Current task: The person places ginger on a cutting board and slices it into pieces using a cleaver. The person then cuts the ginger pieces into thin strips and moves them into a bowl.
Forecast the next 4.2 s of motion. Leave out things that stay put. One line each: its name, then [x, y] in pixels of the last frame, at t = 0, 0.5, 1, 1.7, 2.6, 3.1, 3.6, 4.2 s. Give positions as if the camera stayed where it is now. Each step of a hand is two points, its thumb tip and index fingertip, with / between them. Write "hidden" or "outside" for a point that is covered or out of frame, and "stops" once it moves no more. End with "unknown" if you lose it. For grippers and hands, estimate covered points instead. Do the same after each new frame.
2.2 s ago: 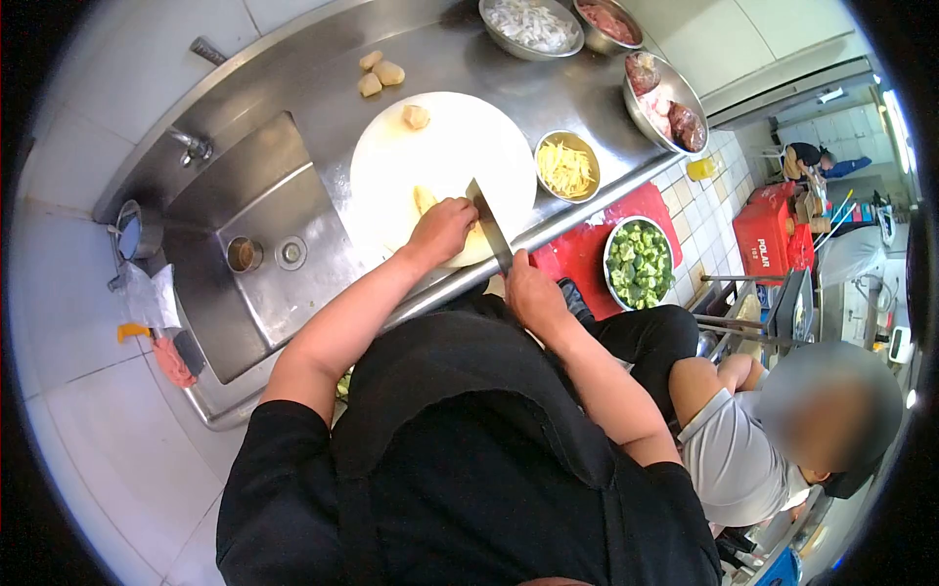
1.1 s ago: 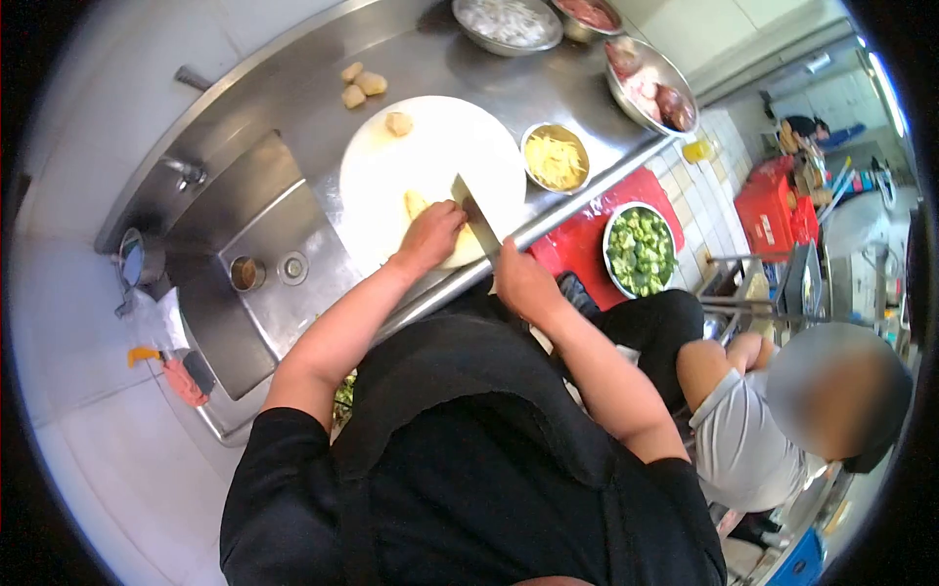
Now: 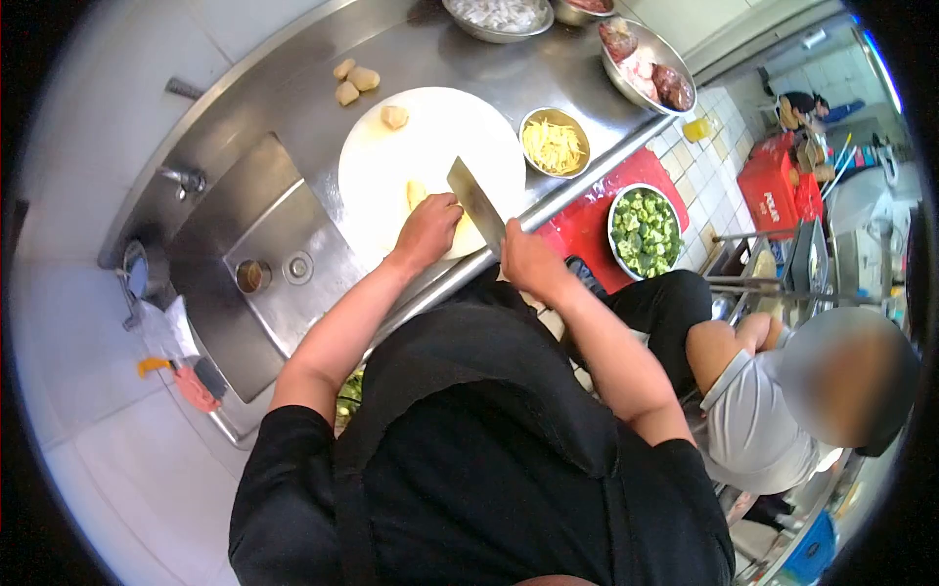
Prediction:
cleaver with wooden handle: [477, 207] [487, 235] [493, 261] [536, 271] [568, 257] [548, 248] [556, 264] [558, 255]
bunch of thin ginger strips: [464, 230] [476, 211] [468, 208] [463, 226] hidden hidden hidden hidden
peeled ginger piece: [415, 193] [410, 183] [396, 174] [396, 174] [396, 174] [396, 174] [410, 188] [427, 206]
left hand: [456, 215]/[460, 208] [424, 182]/[421, 170] [473, 211]/[472, 195] [458, 231]/[449, 222] [473, 185]/[467, 184] [481, 186]/[471, 185] [504, 119]/[504, 110] [429, 219]/[425, 187]
right hand: [509, 239]/[515, 230] [528, 270]/[538, 253] [538, 289]/[547, 269] [569, 308]/[579, 300] [587, 283]/[599, 280] [574, 282]/[586, 276] [577, 301]/[588, 299] [578, 292]/[580, 289]

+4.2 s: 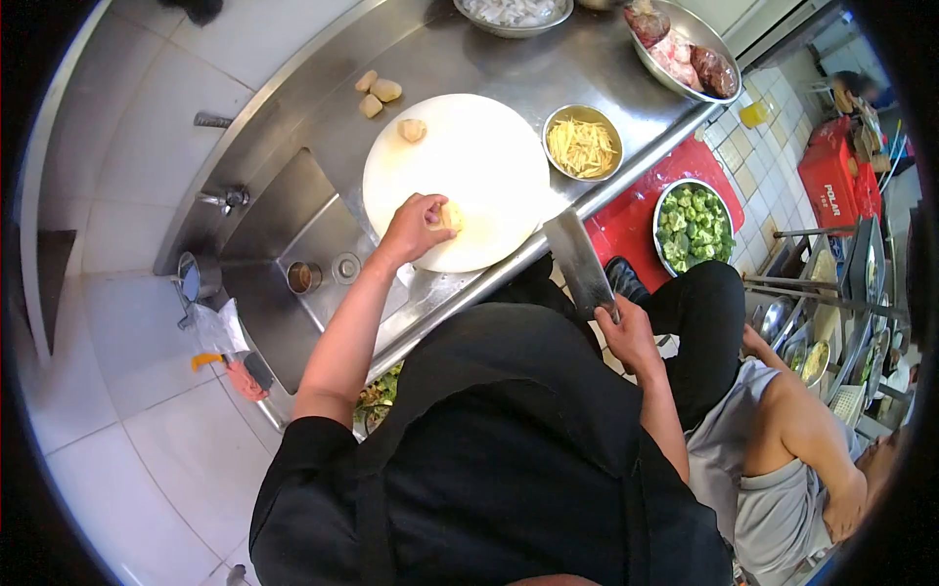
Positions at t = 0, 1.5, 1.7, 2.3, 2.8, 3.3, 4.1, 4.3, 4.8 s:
cleaver with wooden handle: [581, 267] [524, 257] [514, 249] [491, 215] [514, 243] [495, 224] [506, 238] [502, 233] [497, 225]
peeled ginger piece: [448, 218] [481, 235] stops
left hand: [448, 231]/[445, 199] [489, 239]/[479, 218] stops
right hand: [599, 308]/[605, 303] [548, 293]/[555, 287] [548, 291]/[552, 286] [526, 259]/[526, 252] [553, 291]/[557, 285] [528, 264]/[532, 259] [546, 283]/[551, 277] [543, 280]/[547, 272] [535, 268]/[538, 261]

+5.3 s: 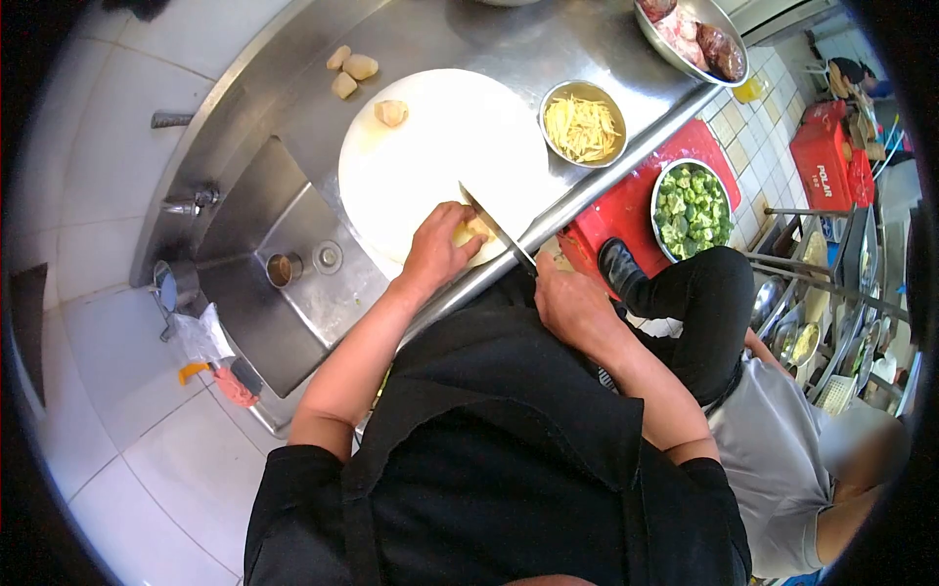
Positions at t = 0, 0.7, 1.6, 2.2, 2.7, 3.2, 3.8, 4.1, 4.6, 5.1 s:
cleaver with wooden handle: [499, 230] [495, 227] [493, 227] [480, 214] [487, 221] [473, 208] [487, 218] [491, 224] [474, 210] [488, 220]
right hand: [542, 280]/[548, 269] [539, 274]/[545, 265] [535, 276]/[542, 267] [519, 259]/[523, 251] [527, 268]/[536, 260] [511, 249]/[515, 242] [526, 265]/[534, 257] [531, 271]/[541, 262] [506, 251]/[515, 242] [527, 268]/[535, 258]

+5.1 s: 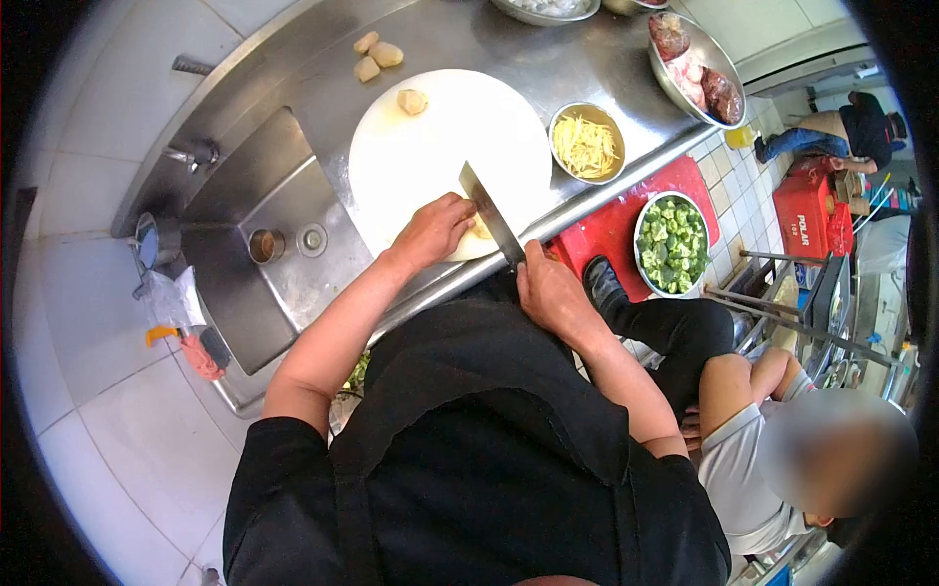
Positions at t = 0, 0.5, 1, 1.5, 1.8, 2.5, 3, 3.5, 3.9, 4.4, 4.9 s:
cleaver with wooden handle: [493, 215] [484, 202] [481, 209] [487, 212] [487, 213] [486, 210] [486, 214] [485, 216] [474, 208] stops
right hand: [524, 264]/[533, 256] [511, 250]/[522, 242] [511, 256]/[519, 248] [516, 258]/[526, 252] [516, 259]/[524, 251] [515, 258]/[525, 249] [516, 263]/[526, 253] [516, 264]/[525, 255] [500, 252]/[509, 245] [513, 261]/[525, 254] [505, 256]/[516, 250]

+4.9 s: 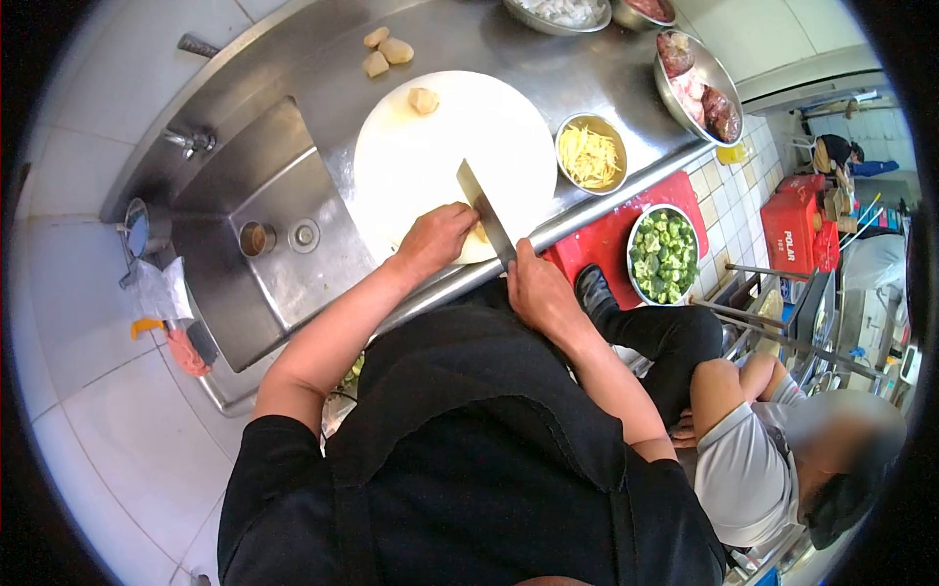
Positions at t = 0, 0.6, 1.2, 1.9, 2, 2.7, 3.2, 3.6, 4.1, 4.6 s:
cleaver with wooden handle: [487, 215] [477, 198] [489, 216] [489, 217] [487, 217] [486, 210] [485, 211] [473, 193] [487, 213] [485, 211]
right hand: [513, 261]/[523, 255] [504, 243]/[512, 238] [517, 264]/[528, 258] [516, 263]/[524, 256] [515, 263]/[523, 255] [513, 259]/[524, 251] [511, 257]/[521, 250] [498, 234]/[507, 230] [513, 259]/[523, 254] [511, 257]/[520, 252]

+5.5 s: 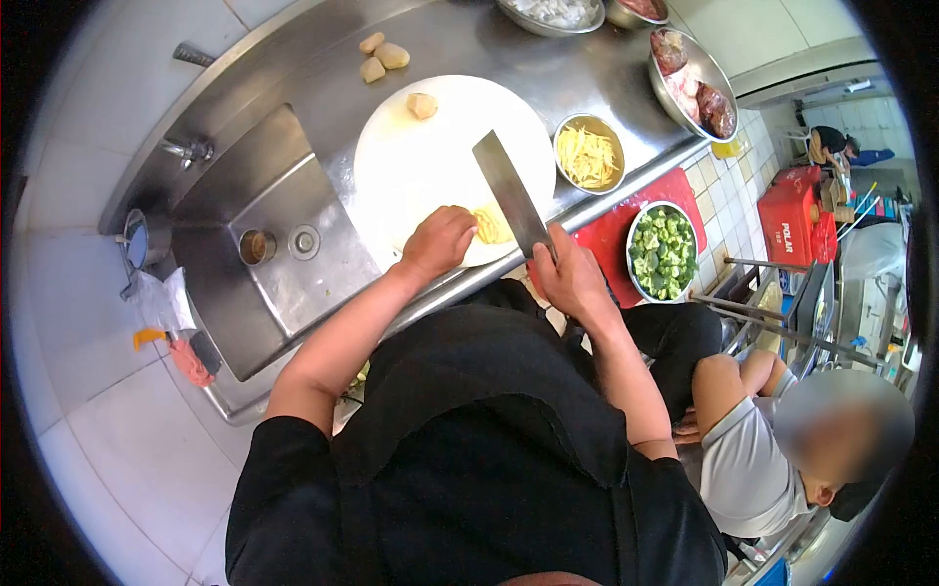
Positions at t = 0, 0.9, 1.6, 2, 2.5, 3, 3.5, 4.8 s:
cleaver with wooden handle: [514, 198] [495, 159] [492, 163] [492, 163] [492, 163] [492, 163] [499, 167] [509, 198]
left hand: [474, 227]/[473, 220] [482, 236]/[476, 202] [496, 245]/[484, 202] [495, 245]/[483, 203] [496, 245]/[486, 198] [510, 243]/[488, 194] [513, 240]/[485, 195] [487, 229]/[491, 216]
right hand: [540, 245]/[549, 236] [527, 203]/[533, 191] [524, 195]/[523, 195] [512, 223]/[512, 219] [510, 230]/[506, 223] [555, 258]/[556, 252] [564, 246]/[565, 238] [540, 245]/[547, 234]

